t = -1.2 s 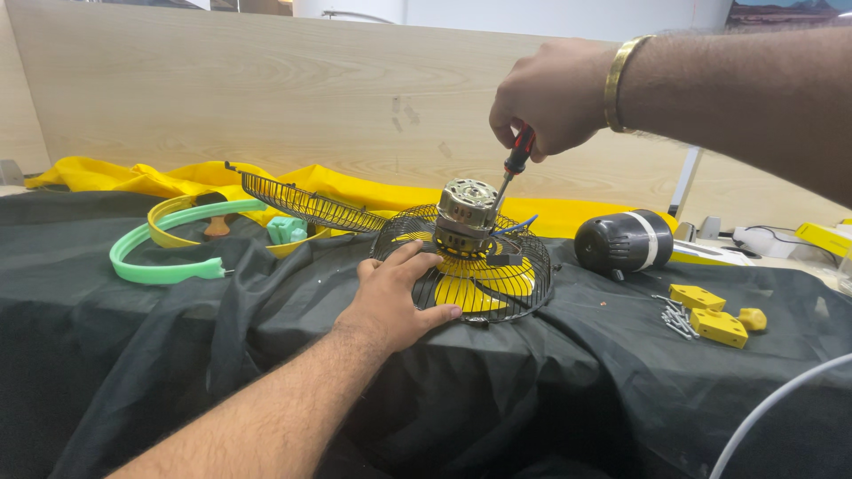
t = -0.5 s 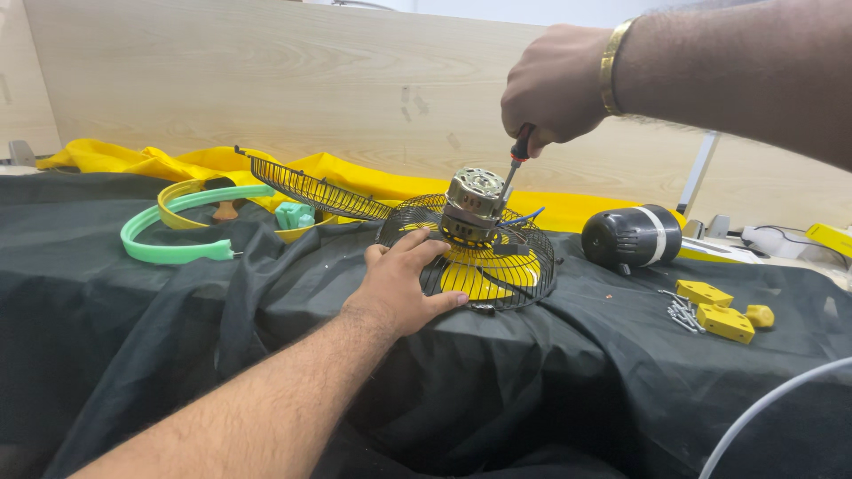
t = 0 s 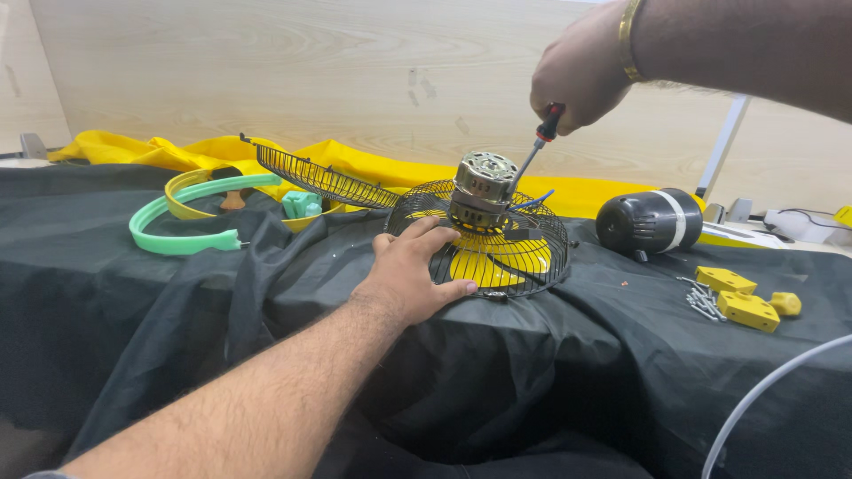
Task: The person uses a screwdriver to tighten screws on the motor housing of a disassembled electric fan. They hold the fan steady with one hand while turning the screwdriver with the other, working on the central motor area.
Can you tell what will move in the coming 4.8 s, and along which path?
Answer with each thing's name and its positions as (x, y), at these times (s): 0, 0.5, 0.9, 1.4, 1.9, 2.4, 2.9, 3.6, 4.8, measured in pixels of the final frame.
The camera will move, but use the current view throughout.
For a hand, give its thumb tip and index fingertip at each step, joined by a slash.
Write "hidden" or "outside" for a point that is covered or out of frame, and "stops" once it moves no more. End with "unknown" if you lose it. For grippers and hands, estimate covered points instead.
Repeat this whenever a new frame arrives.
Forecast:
red and black screwdriver: (549, 128) (556, 145) (567, 130) (566, 128) (551, 121) (551, 122) (544, 128) (567, 130) (531, 120)
right hand: (563, 133)/(578, 113) (552, 145)/(570, 102) (582, 49)/(619, 48) (567, 68)/(606, 64) (556, 71)/(572, 63) (561, 62)/(574, 59) (526, 74)/(540, 101) (571, 107)/(593, 93) (514, 96)/(530, 96)

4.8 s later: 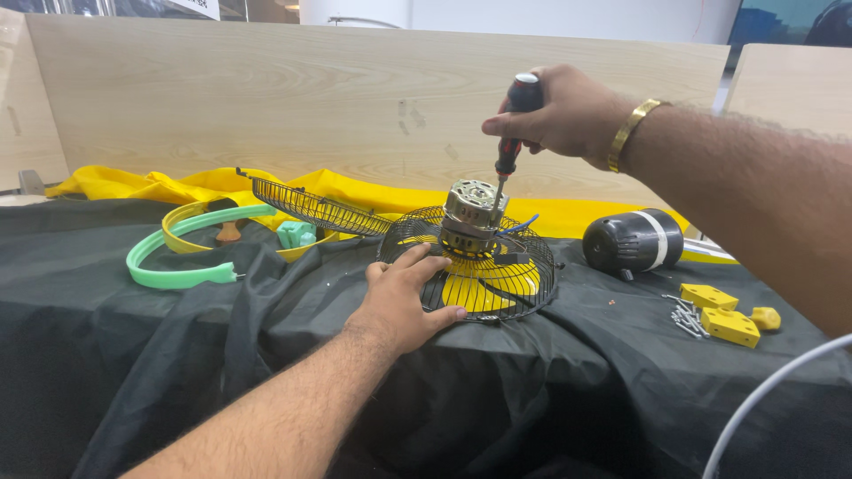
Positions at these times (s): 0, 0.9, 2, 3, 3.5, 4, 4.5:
red and black screwdriver: (509, 150) (521, 145) (525, 143) (535, 150) (529, 149) (513, 144) (508, 145)
right hand: (490, 129)/(506, 128) (528, 121)/(533, 84) (521, 96)/(540, 105) (525, 93)/(569, 76) (532, 104)/(539, 78) (499, 88)/(509, 65) (503, 99)/(523, 71)

